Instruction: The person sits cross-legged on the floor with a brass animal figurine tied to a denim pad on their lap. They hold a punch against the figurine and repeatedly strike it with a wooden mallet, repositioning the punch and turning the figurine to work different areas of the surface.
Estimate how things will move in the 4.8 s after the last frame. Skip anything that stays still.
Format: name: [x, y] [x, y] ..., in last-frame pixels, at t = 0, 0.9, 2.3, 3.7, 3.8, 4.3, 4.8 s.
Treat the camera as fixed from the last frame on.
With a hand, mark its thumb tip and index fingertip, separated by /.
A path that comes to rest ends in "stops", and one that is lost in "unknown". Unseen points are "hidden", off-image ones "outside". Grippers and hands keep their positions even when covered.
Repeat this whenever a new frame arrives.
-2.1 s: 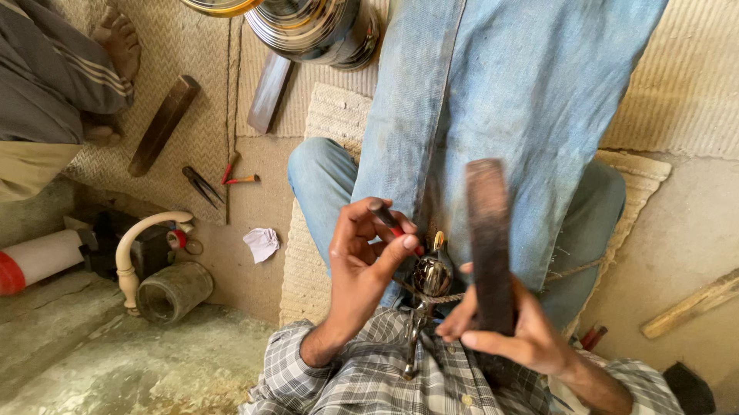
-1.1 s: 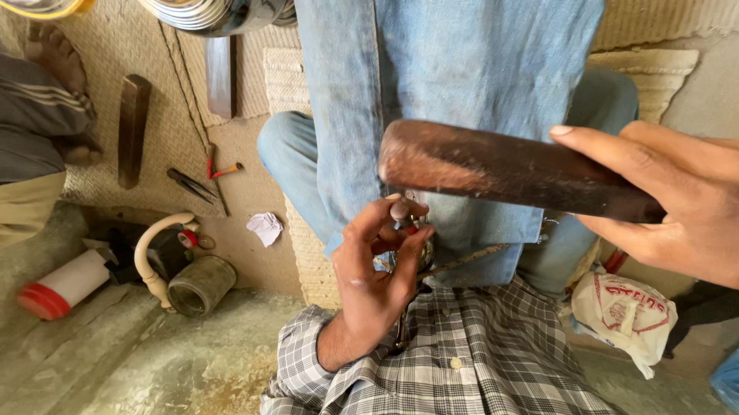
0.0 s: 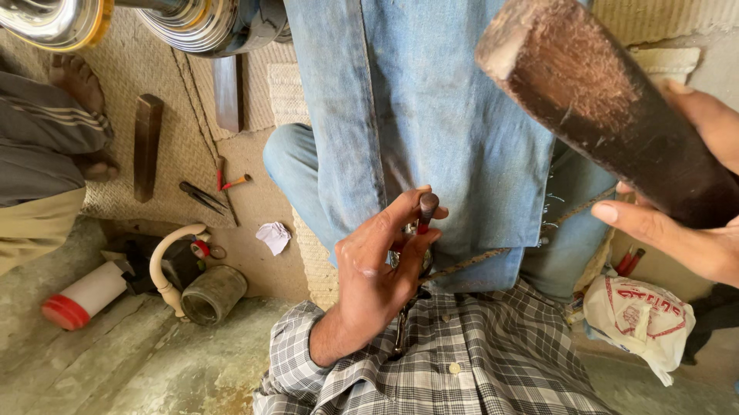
dark wooden mallet: [618, 113] [569, 168] [592, 190] [519, 218] [526, 208] [524, 217] [528, 217]
metal punch with red band: [425, 216] [449, 201] [407, 208] [413, 251] stops
left hand: [425, 229]/[426, 186] [448, 230]/[455, 177] [421, 232]/[402, 190] [422, 251]/[399, 230] [421, 247]/[394, 236] [423, 246]/[401, 226] [425, 247]/[407, 231]
right hand: [615, 211]/[650, 100] [600, 240]/[582, 155] [584, 242]/[618, 172] [595, 234]/[536, 195] [603, 224]/[536, 203] [592, 237]/[537, 189] [591, 237]/[541, 190]

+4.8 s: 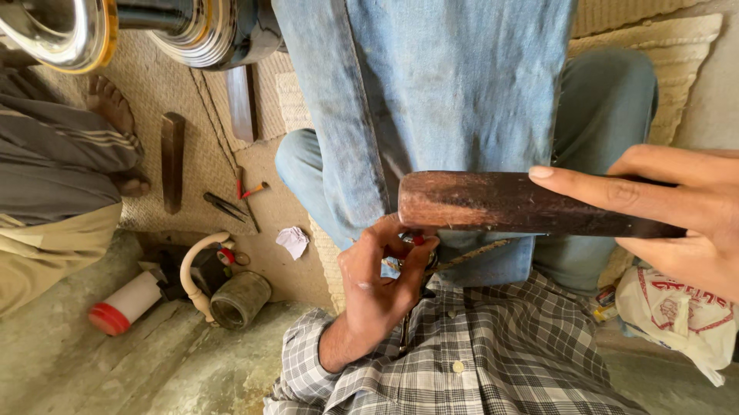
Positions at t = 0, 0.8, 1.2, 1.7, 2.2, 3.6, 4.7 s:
dark wooden mallet: [537, 204] [585, 163] [556, 214] [596, 198] [617, 212] [581, 190] [548, 227]
metal punch with red band: [418, 239] [422, 236] [436, 243] [465, 228] [479, 239] [425, 235] [417, 263]
left hand: [429, 240]/[408, 224] [433, 247]/[418, 228] [441, 246]/[437, 224] [454, 249]/[473, 207] [457, 258]/[495, 219] [429, 250]/[425, 226] [426, 263]/[405, 253]
right hand: [607, 221]/[546, 175] [640, 222]/[644, 129] [618, 249]/[593, 174] [597, 264]/[600, 193] [592, 265]/[615, 233] [618, 240]/[608, 179] [621, 256]/[568, 198]

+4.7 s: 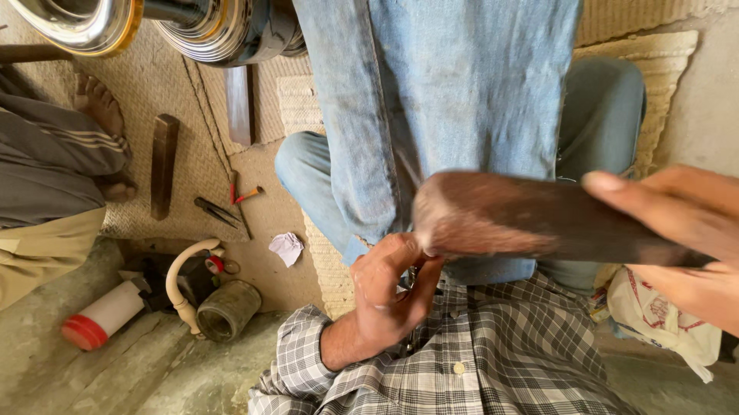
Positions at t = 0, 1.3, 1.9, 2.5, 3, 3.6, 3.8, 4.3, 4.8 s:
dark wooden mallet: [554, 221] [703, 246] [594, 187] [557, 159] [561, 174] [689, 177] [583, 219] [640, 255] [603, 226]
metal punch with red band: [430, 257] [477, 222] [465, 206] [438, 199] [429, 208] [463, 211] [471, 216] [490, 249] [467, 233]
left hand: [437, 258]/[420, 245] [457, 240]/[506, 198] [460, 230]/[482, 176] [444, 224]/[437, 166] [446, 227]/[430, 175] [461, 234]/[473, 176] [466, 242]/[487, 187] [469, 262]/[516, 231] [459, 255]/[486, 210]
right hand: [622, 248]/[576, 191] [650, 260]/[665, 259] [628, 226]/[618, 177] [626, 188]/[576, 124] [636, 200]/[575, 143] [636, 238]/[651, 227] [618, 265]/[634, 209] [609, 280]/[646, 249] [631, 261]/[636, 235]

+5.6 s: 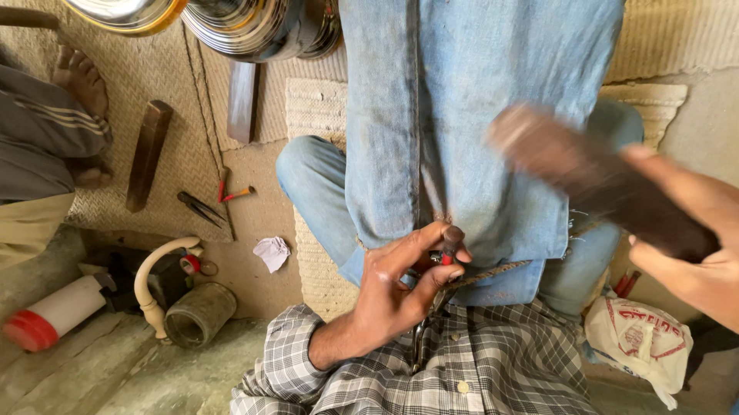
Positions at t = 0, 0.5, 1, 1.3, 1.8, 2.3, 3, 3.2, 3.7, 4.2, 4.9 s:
dark wooden mallet: [603, 184] [468, 255] [477, 233] [489, 248] [593, 261] [667, 223] [714, 160] [671, 182] [616, 231] [700, 200] [621, 125]
metal punch with red band: [449, 249] [400, 282] [406, 281] [386, 278] [376, 273] [459, 218] [488, 230] [500, 232] [509, 240] [500, 257] [459, 230]
brass animal figurine: [427, 311] [427, 311] [416, 324] [423, 324] [445, 334] stops
twisted rope: [487, 273] [487, 273] [434, 298] [437, 303] [490, 308] stops
left hand: [455, 267]/[456, 224] [404, 290]/[413, 260] [400, 279]/[397, 275] [409, 277]/[411, 278] [392, 275]/[381, 262] [466, 239]/[463, 188] [481, 242]/[507, 199] [492, 250]/[513, 208] [494, 260]/[534, 218] [478, 262]/[517, 237] [467, 248]/[463, 200]
right hand: [627, 239]/[617, 159] [458, 313]/[488, 257] [447, 274]/[497, 252] [450, 276]/[487, 265] [519, 287]/[540, 251] [609, 303]/[649, 226] [664, 242]/[685, 216] [654, 254]/[674, 192] [635, 280]/[663, 228] [665, 271]/[664, 243] [664, 200]/[632, 142]

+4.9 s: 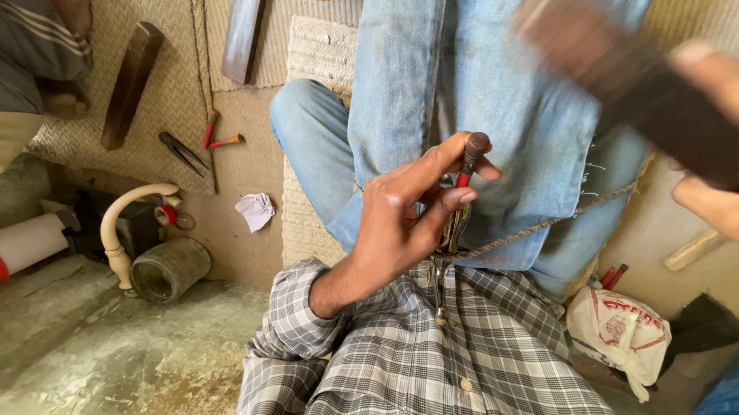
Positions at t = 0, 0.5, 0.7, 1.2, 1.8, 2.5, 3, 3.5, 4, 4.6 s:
dark wooden mallet: [641, 92] [588, 135] [589, 140] [687, 100] [707, 192] [618, 220] [643, 125] [586, 150] [636, 129] [640, 166]
metal punch with red band: [468, 167] [454, 175] [453, 180] [494, 173] [525, 209] [510, 217] [469, 186] [442, 193] [478, 196] [462, 170]
left hand: [473, 190]/[479, 129] [463, 193]/[459, 146] [461, 194]/[457, 139] [482, 198]/[506, 137] [507, 221]/[557, 189] [487, 224]/[538, 196] [470, 206]/[477, 161] [459, 209]/[452, 166] [480, 215]/[489, 179] [472, 187]/[470, 144]
right hand: [673, 177]/[650, 109] [658, 162]/[622, 88] [662, 162]/[626, 81] [666, 195]/[683, 144] [634, 265]/[662, 244] [654, 259]/[665, 244] [667, 177]/[669, 164] [669, 163]/[620, 114] [678, 203]/[660, 149] [658, 221]/[686, 163]

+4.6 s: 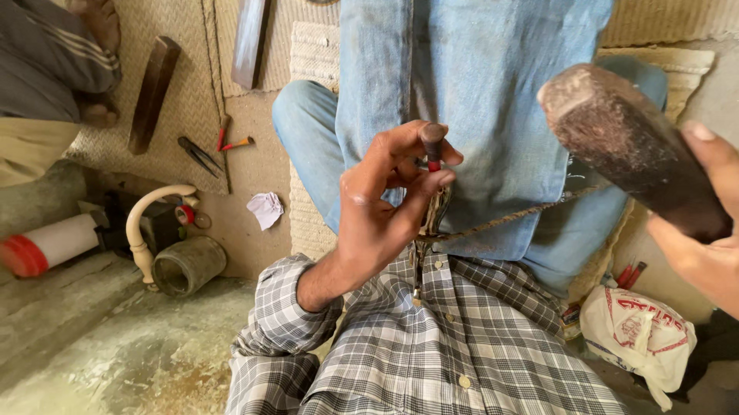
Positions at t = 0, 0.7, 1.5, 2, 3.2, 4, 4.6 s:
dark wooden mallet: [635, 150] [576, 137] [653, 115] [598, 150] [658, 56] [560, 138] [592, 157]
metal punch with red band: [433, 153] [448, 171] [488, 153] [500, 156] [433, 151] [423, 182] [448, 182]
left hand: [446, 171]/[438, 126] [455, 174]/[450, 136] [465, 176]/[495, 124] [473, 178]/[520, 131] [442, 173]/[435, 115] [435, 184]/[413, 158] [449, 190]/[455, 154]
right hand: [658, 209]/[681, 144] [634, 142]/[639, 113] [623, 198]/[639, 125] [606, 210]/[633, 135] [653, 150]/[654, 79] [628, 167]/[620, 88] [660, 198]/[658, 116]

